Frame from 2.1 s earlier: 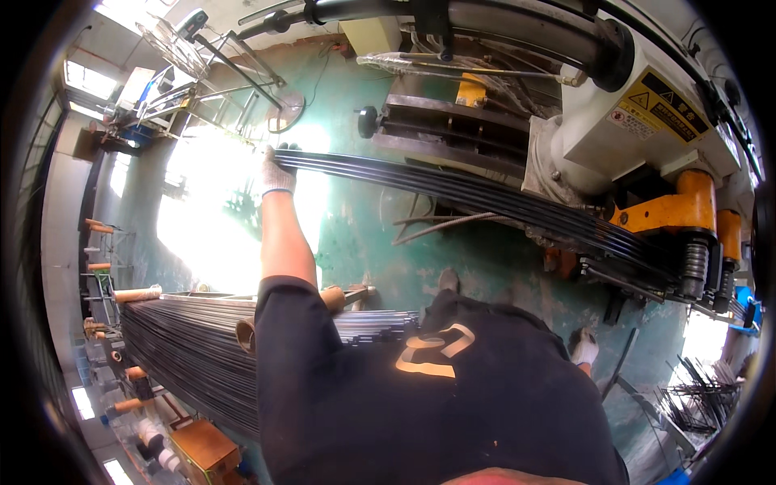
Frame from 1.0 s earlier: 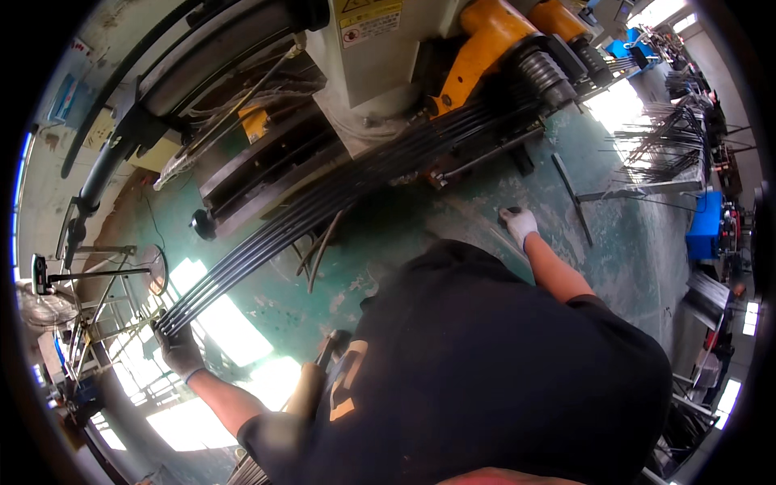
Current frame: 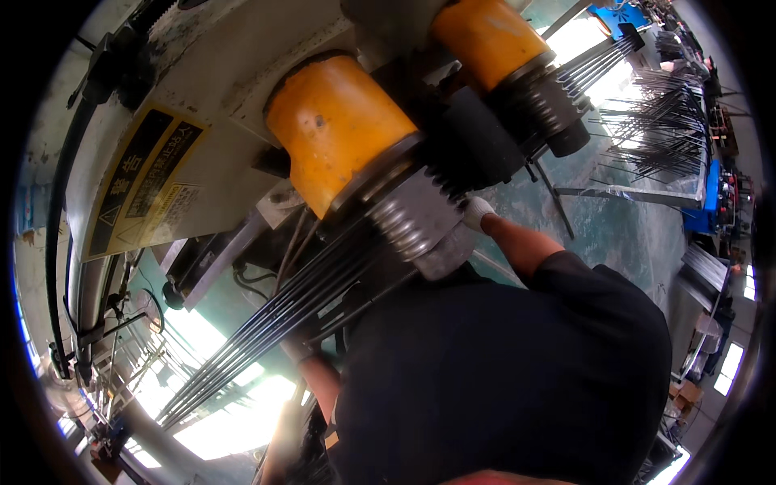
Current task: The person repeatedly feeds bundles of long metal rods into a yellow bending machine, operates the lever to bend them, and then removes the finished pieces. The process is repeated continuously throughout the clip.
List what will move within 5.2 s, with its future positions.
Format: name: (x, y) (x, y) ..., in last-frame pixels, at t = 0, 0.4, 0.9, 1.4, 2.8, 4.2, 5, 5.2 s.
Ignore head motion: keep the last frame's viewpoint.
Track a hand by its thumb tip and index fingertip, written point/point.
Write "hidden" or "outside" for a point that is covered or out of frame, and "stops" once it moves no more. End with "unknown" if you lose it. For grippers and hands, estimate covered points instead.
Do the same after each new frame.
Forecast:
bundle of long dark metal rods: (346, 258) (323, 215) (325, 187) (427, 162) (494, 210) (488, 202) stops
left hand: (300, 316)/(296, 308) (265, 311)/(262, 298) (211, 341)/(209, 314) (170, 395)/(162, 366) unknown
right hand: (449, 211)/(455, 211) (453, 245)/(458, 243) (491, 198)/(489, 192) (494, 128)/(478, 121) (491, 123)/(490, 108) (483, 116)/(482, 105) (469, 129)/(464, 123) (467, 132)/(460, 126)

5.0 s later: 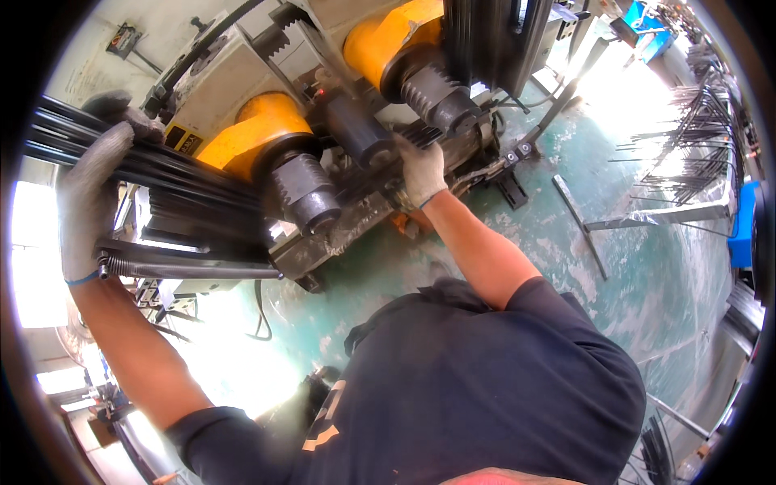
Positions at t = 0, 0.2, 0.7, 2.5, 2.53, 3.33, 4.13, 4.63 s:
left hand: (126, 128)/(131, 97) (121, 137)/(128, 109) (118, 141)/(124, 113) (577, 329)/(569, 320) (566, 340)/(557, 331) (452, 462)/(446, 460) outside outside
right hand: (397, 137)/(398, 134) (392, 140)/(392, 137) (393, 137)/(393, 137) (615, 261)/(614, 252) (594, 271)/(594, 263) outside/(316, 475) outside/(307, 484) outside/(312, 480)

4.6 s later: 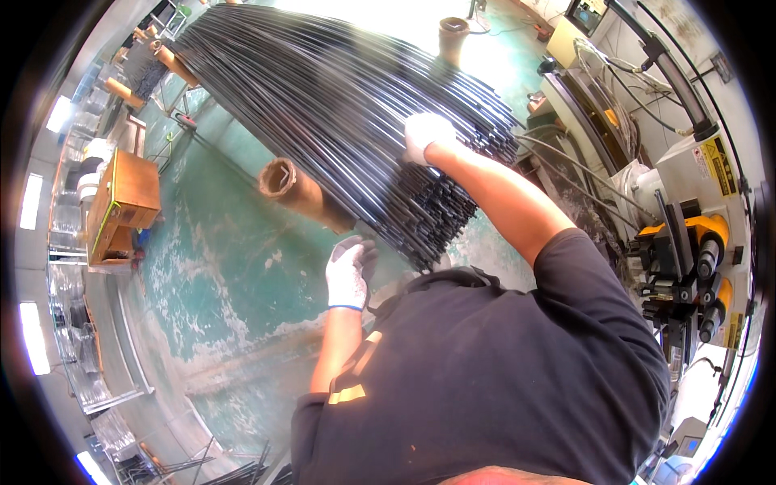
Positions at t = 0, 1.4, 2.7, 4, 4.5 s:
bundle of long dark metal rods: hidden (496, 259) (678, 264) (671, 237) (664, 228)
left hand: (357, 250)/(356, 240) (402, 138)/(412, 143) (633, 95)/(636, 104) (642, 132)/(645, 141) (635, 127)/(640, 134)
right hand: (406, 150)/(418, 141) (564, 373)/(576, 373) (682, 336)/(678, 334) (684, 307)/(681, 304) (659, 327)/(661, 326)

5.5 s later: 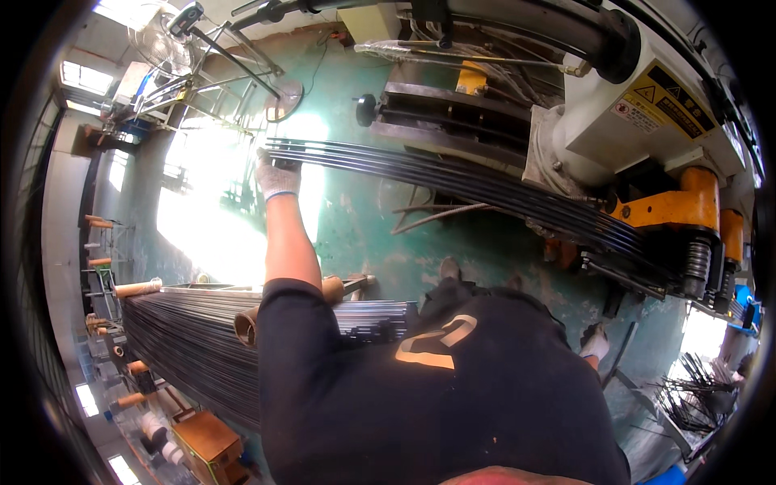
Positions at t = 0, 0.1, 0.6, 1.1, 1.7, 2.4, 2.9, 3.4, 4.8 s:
bundle of long dark metal rods: (503, 190) (502, 191) (536, 207) (532, 254) (557, 224) (641, 231) (694, 272) (708, 290) (705, 290)
left hand: (259, 149)/(273, 141) (253, 145)/(268, 136) (246, 140)/(269, 134) (395, 214)/(411, 215) (483, 224)/(489, 216) (488, 177)/(484, 148) (524, 123)/(509, 80) unknown
right hand: (601, 320)/(595, 323) (597, 323)/(591, 327) (588, 316)/(582, 323) (591, 306)/(592, 306) (598, 313)/(595, 316) (700, 289)/(691, 279) (706, 269)/(701, 262) (706, 264)/(701, 258) (708, 269)/(708, 262)

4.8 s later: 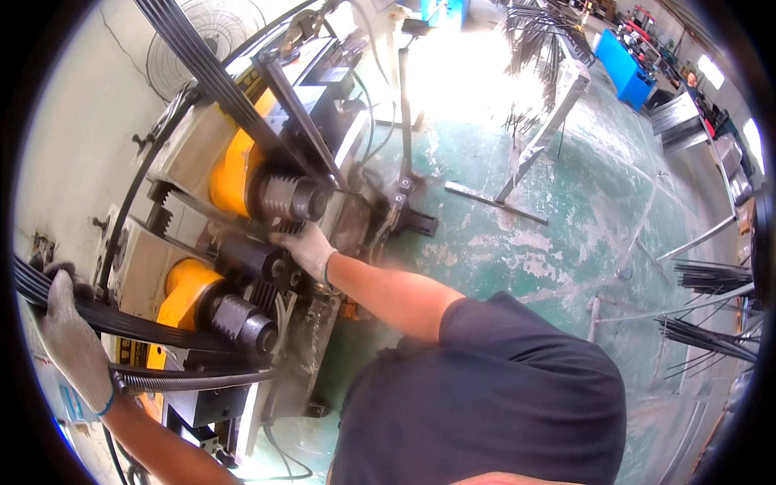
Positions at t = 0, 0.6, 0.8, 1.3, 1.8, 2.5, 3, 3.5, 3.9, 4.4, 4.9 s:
bundle of long dark metal rods: (264, 292) (263, 296) (262, 290) (269, 293) (277, 293) (347, 274) (590, 135) (567, 83) hidden hidden hidden
left hand: (59, 272)/(63, 265) (54, 273)/(58, 266) (37, 284)/(44, 270) (53, 318)/(59, 310) (57, 320)/(48, 303) (110, 472)/(91, 444) (474, 298)/(473, 283) (535, 169)/(523, 168) (527, 256)/(518, 256) (529, 443)/(520, 445) outside
right hand: (273, 236)/(277, 220) (273, 238)/(275, 226) (277, 230)/(282, 214) (283, 242)/(284, 238) (285, 247)/(287, 245) (334, 241)/(332, 239) (577, 108)/(578, 113) (556, 71)/(558, 68) (542, 155)/(544, 151) (448, 371)/(427, 365) outside

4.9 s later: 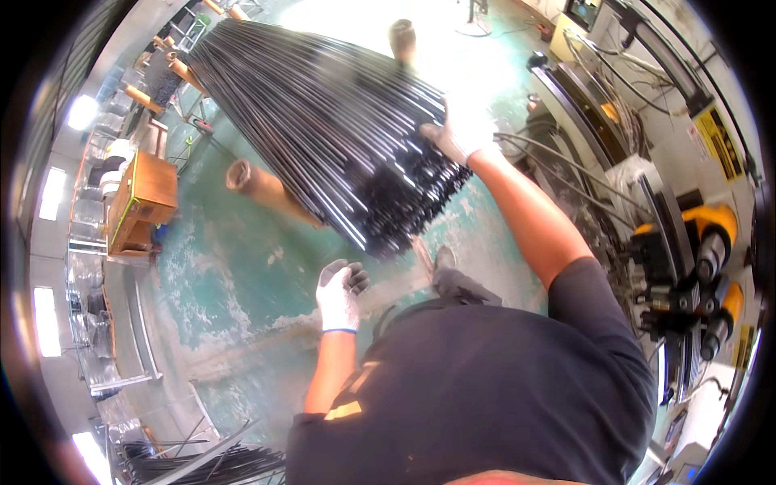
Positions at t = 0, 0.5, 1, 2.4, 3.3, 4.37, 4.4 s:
bundle of long dark metal rods: hidden hidden hidden (405, 165) (592, 280) (672, 248) (671, 253)
left hand: (345, 270)/(343, 262) (345, 228)/(343, 223) (319, 206)/(320, 200) (358, 121)/(373, 128) (530, 164)/(533, 167) (609, 80)/(619, 89) (613, 86)/(622, 96)
right hand: (428, 126)/(449, 100) (392, 95)/(395, 97) (388, 109)/(391, 111) (526, 357)/(542, 356) (636, 383)/(638, 385) (684, 331)/(681, 342) (681, 333)/(681, 345)

